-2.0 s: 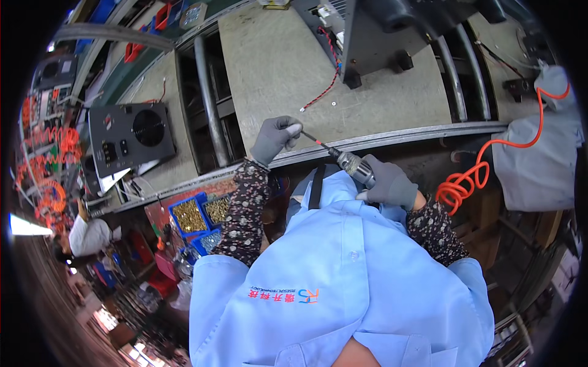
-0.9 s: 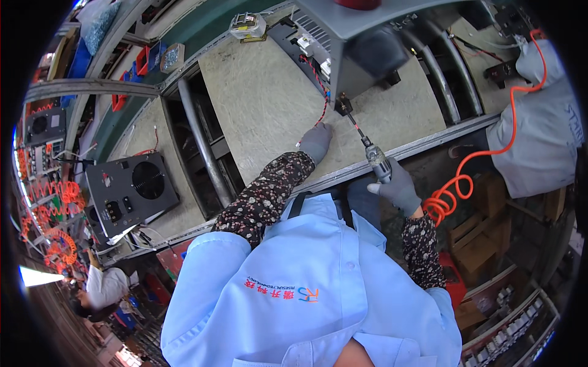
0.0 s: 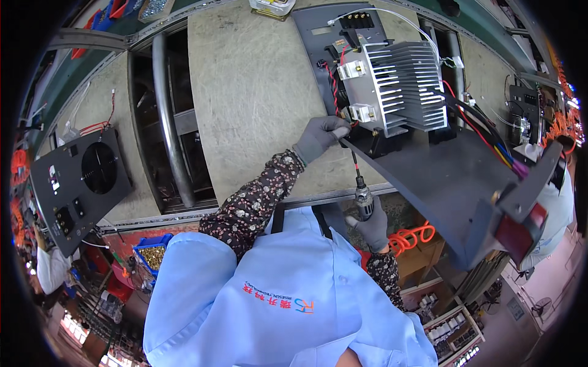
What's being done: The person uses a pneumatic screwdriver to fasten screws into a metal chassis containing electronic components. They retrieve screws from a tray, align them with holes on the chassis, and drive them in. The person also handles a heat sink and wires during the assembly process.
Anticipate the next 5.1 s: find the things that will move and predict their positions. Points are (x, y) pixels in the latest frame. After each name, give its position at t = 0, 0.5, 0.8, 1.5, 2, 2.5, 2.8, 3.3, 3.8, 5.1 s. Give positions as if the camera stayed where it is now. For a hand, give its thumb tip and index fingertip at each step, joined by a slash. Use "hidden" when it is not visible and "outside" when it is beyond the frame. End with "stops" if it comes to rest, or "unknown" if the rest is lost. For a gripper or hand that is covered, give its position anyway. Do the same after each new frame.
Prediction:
pneumatic screwdriver: (363, 198) (362, 196) (364, 194) (366, 204) (373, 220) (379, 178) (413, 154) (444, 45) outside outside
gray metal chassis with heat sink: (418, 138) (419, 144) (421, 141) (418, 139) (411, 107) (462, 136) (501, 175) (549, 149) (523, 93) (328, 93)
left hand: (345, 132)/(348, 129) (336, 138)/(349, 133) (339, 153)/(349, 135) (339, 146)/(345, 132) (333, 128)/(333, 110) (523, 129)/(519, 78) (507, 141)/(502, 108) (484, 172)/(481, 155) (501, 210)/(465, 206) (181, 110)/(184, 96)
right hand: (347, 219)/(364, 199) (347, 222)/(365, 202) (347, 214)/(365, 195) (340, 218)/(355, 193) (347, 212)/(361, 198) (362, 158)/(361, 146) (393, 136)/(384, 128) (430, 47)/(427, 38) outside (431, 113)/(434, 100)

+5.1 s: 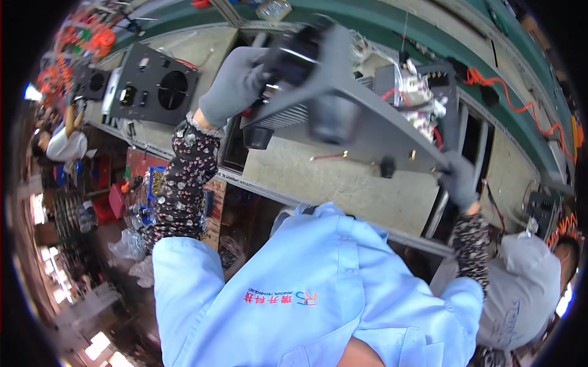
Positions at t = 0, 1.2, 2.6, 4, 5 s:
gray metal chassis with heat sink: (358, 115) (379, 159) (388, 146) stops
left hand: (279, 68)/(280, 66) (277, 220)/(280, 218) (231, 227)/(227, 223) (216, 227)/(218, 223) (216, 231)/(215, 224)
right hand: (436, 174)/(441, 162) (329, 184)/(319, 170) (225, 207)/(222, 204) (224, 204)/(221, 200) (231, 220)/(230, 216)

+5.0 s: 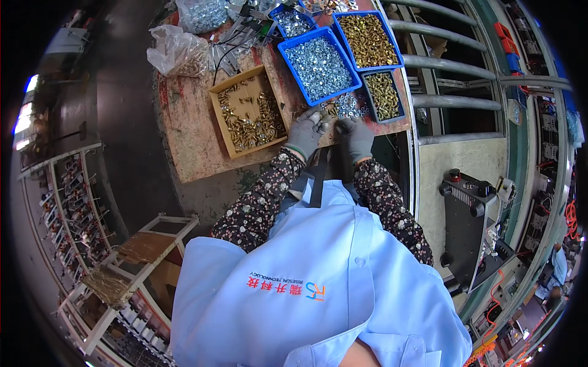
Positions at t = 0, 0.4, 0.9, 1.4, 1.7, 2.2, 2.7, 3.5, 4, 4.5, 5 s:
pneumatic screwdriver: hidden hidden hidden hidden hidden (510, 232) (502, 209) (499, 280) (466, 287) (417, 259) (411, 264)
handful of screws and washers: (323, 117) (330, 119) (403, 186) (437, 226) (448, 241) stops
left hand: (314, 116)/(319, 109) (317, 114)/(323, 108) (378, 82)/(382, 76) (416, 177)/(419, 176) (419, 184)/(420, 181) (402, 188)/(408, 185) (390, 198)/(393, 192) (405, 201)/(405, 198) (423, 219)/(424, 215) (446, 221)/(437, 223) (447, 231)/(436, 229)
right hand: (339, 126)/(340, 122) (342, 131)/(344, 127) (409, 180)/(409, 177) (421, 194)/(429, 190) (421, 204)/(432, 198) (449, 278)/(446, 275) (492, 202)/(497, 203) (487, 272)/(492, 272) (444, 284)/(443, 266) (400, 261)/(404, 250) (397, 270)/(401, 251)

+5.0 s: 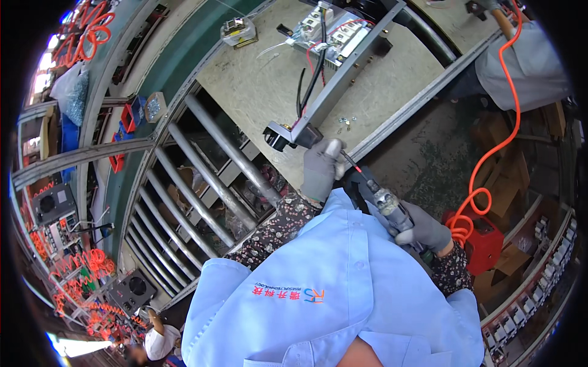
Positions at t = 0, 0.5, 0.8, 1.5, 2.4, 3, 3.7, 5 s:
pneumatic screwdriver: (390, 209) (391, 178) (382, 166) (384, 161) (391, 173) (391, 177) (395, 176) (385, 158)
silver coil transformer: (239, 32) (239, 32) (239, 32) (239, 32) (248, 29) (229, 73) (309, 106) (315, 99)
black and red wire bundle: (309, 87) (309, 87) (312, 86) (274, 119) (280, 70) stops
brass screw: (340, 150) (344, 115) (335, 111) hidden hidden hidden hidden hidden
left hand: (334, 140)/(344, 147) (288, 83)/(274, 80) (318, 97)/(320, 98) (240, 111)/(243, 110) (253, 22)/(230, 30) (202, 86)/(216, 81) (298, 93)/(312, 98) (301, 91)/(298, 84)
right hand: (395, 243)/(384, 211) (391, 214)/(389, 180) (381, 197)/(381, 170) (388, 195)/(388, 171) (390, 204)/(392, 180) (389, 203)/(390, 178) (391, 204)/(393, 179) (383, 188)/(389, 158)

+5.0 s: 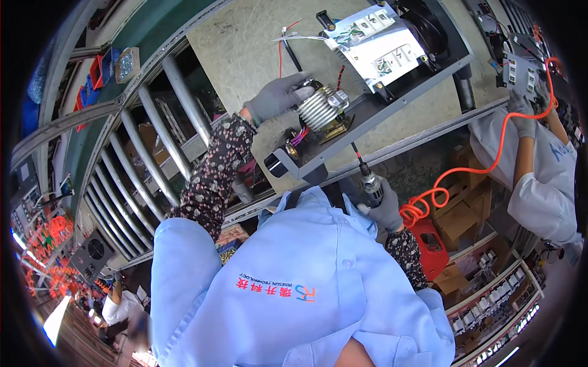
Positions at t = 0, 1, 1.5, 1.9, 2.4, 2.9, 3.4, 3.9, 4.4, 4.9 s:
pneumatic screwdriver: (370, 184) (365, 177) (368, 179) (373, 184) (375, 190) (375, 191) (378, 194) (379, 195) (381, 194) (385, 193)
left hand: (307, 89)/(305, 76) (353, 133)/(351, 131) (347, 155)/(348, 152) (318, 121)/(320, 111) (342, 132)/(341, 125) (339, 134)/(342, 130) stops
right hand: (358, 207)/(372, 179) (356, 197)/(368, 169) (358, 198)/(370, 171) (362, 203)/(371, 176) (363, 210)/(374, 183) (364, 212)/(375, 184) (367, 218)/(376, 188) (369, 222)/(375, 192) (371, 222)/(379, 190) (375, 223)/(382, 190)

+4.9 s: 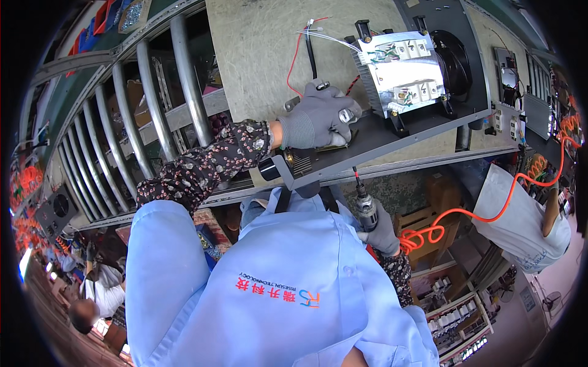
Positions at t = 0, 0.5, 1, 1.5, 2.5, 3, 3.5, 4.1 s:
pneumatic screwdriver: (366, 208) (375, 203) (362, 205) (355, 208) (356, 198) (324, 187) stops
silver coil transformer: (338, 120) (337, 114) (337, 114) (337, 114) (337, 114) (282, 59) (269, 40) (271, 51)
brass screw: hidden hidden hidden (343, 144) (348, 129) (306, 132) hidden hidden
left hand: (341, 144)/(344, 141) (346, 203)/(353, 190) (336, 138)/(338, 131) (340, 142)/(347, 139) (323, 98)/(324, 84) (301, 58)/(299, 60) (268, 64)/(280, 51) (274, 69)/(286, 64)
right hand: (351, 236)/(363, 204) (359, 227)/(372, 206) (346, 226)/(361, 207) (341, 232)/(356, 206) (341, 223)/(357, 197) (315, 212)/(329, 188) stops

